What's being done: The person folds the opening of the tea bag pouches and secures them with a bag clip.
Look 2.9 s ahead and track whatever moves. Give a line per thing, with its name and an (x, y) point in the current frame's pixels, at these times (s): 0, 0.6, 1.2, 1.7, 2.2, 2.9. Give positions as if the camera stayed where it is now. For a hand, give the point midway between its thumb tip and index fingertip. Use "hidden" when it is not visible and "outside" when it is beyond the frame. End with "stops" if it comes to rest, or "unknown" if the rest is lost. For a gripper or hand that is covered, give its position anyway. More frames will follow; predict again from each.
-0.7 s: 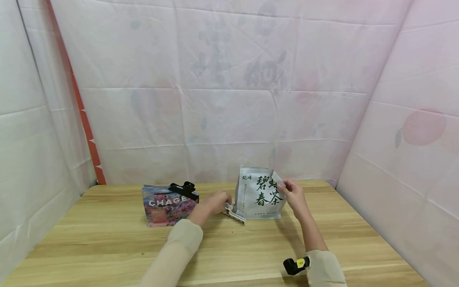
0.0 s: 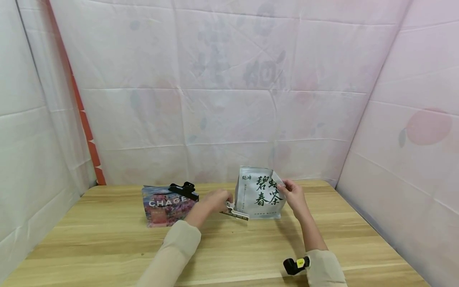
white bag clip: (235, 212) (241, 209) (248, 207) (257, 199) (264, 189) (270, 176)
left hand: (235, 210) (242, 209) (250, 206) (259, 197) (268, 186) (273, 172)

